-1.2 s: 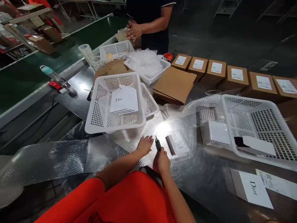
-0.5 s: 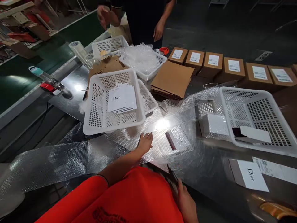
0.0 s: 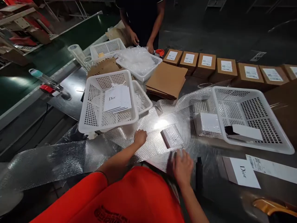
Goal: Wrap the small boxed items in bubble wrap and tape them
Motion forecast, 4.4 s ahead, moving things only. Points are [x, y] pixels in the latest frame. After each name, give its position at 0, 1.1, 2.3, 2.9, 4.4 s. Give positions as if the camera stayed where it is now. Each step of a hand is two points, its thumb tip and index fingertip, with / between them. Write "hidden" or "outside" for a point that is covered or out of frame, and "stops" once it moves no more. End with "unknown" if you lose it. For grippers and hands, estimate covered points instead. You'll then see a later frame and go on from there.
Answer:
small bubble-wrapped box: [171, 137] [171, 137] [173, 135] [172, 134] [163, 137]
left hand: [146, 135]/[145, 136] [152, 147]/[153, 147] [163, 141]/[163, 140] [165, 138]/[163, 138] unknown
right hand: [174, 157]/[176, 150] [161, 155]/[160, 154] [170, 144]/[167, 143] [169, 140]/[168, 141] [171, 142]/[167, 132]

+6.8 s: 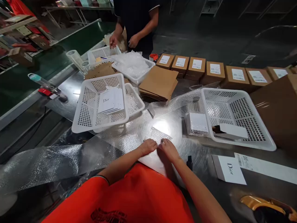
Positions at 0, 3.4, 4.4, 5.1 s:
small bubble-wrapped box: [159, 136] [161, 141] [162, 140] [163, 128]
yellow tape dispenser: [265, 209] [182, 165] hidden [167, 145]
left hand: [156, 145]/[154, 147] [161, 145]/[160, 148] [158, 146]/[159, 136] [159, 129]/[160, 121]
right hand: [161, 145]/[159, 144] [184, 162]/[179, 165] unknown

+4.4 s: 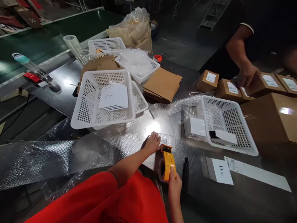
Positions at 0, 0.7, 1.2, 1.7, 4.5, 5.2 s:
small bubble-wrapped box: [162, 141] [164, 130] [162, 127] [164, 134] [165, 143] [179, 146]
yellow tape dispenser: hidden [168, 146] [168, 138] [165, 156] [181, 178] [216, 192]
left hand: [158, 147]/[160, 137] [161, 131]/[162, 123] [162, 128]/[163, 123] [160, 131]/[159, 128] [163, 154]/[165, 134] [183, 146]/[182, 145]

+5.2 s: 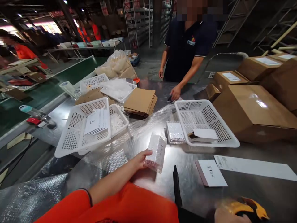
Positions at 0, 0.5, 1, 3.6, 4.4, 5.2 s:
black utility knife: [177, 185] [177, 185] [177, 185] hidden [177, 173] [144, 160]
small bubble-wrapped box: [155, 152] [165, 156] [177, 139] [174, 126] stops
yellow tape dispenser: [207, 201] [241, 210] stops
long bubble wrap strip: [60, 186] [60, 186] [60, 186] [97, 180] [94, 183] [95, 181]
left hand: [154, 151]/[158, 151] [168, 173]/[156, 144] [174, 135]/[172, 139] [130, 138]/[131, 139] [128, 173]/[128, 159] [116, 168]/[116, 154]

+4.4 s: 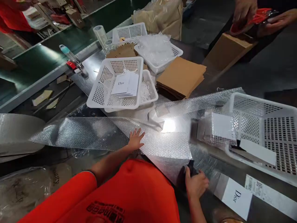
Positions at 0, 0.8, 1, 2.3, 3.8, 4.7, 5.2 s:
black utility knife: [192, 168] [159, 141] [143, 132] [171, 134] [202, 183] stops
white Dior box: [234, 196] [234, 196] [234, 196] [234, 196] [234, 193] [163, 141] [162, 143]
long bubble wrap strip: [111, 134] [104, 129] [104, 129] [107, 128] [111, 134] [103, 132] [101, 132]
left hand: [142, 144]/[145, 133] [133, 135]/[136, 123] [134, 136]/[136, 123] [133, 136]/[136, 123] [138, 139]/[142, 128] [142, 147]/[151, 132] [150, 145]/[152, 136]
right hand: [189, 166]/[201, 170] [162, 143]/[163, 144] [144, 133]/[148, 135] [170, 135]/[174, 136] [218, 185]/[246, 198] [157, 145]/[168, 141] [169, 143]/[177, 143]

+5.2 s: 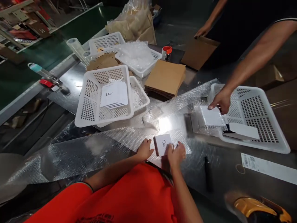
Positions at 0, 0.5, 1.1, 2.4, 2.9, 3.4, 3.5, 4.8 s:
black utility knife: [208, 173] [208, 173] [208, 173] hidden hidden hidden hidden [210, 168]
white Dior box: [163, 145] [165, 145] [165, 144] hidden hidden [165, 147] [165, 150] [184, 148]
long bubble wrap strip: [97, 151] [103, 151] [103, 153] [114, 146] stops
stack of white Dior paper bags: [114, 95] [114, 95] [114, 95] [118, 96] [128, 93] [197, 86] [196, 91] [196, 91]
left hand: [153, 150]/[152, 140] [159, 145]/[156, 143] [160, 146]/[158, 142] unknown
right hand: [170, 143]/[177, 141] [183, 140]/[183, 142] [166, 149]/[163, 149] [117, 97]/[120, 99] [126, 95]/[134, 92] [187, 97]/[189, 100] [184, 103]/[186, 106] [210, 170]/[218, 170]

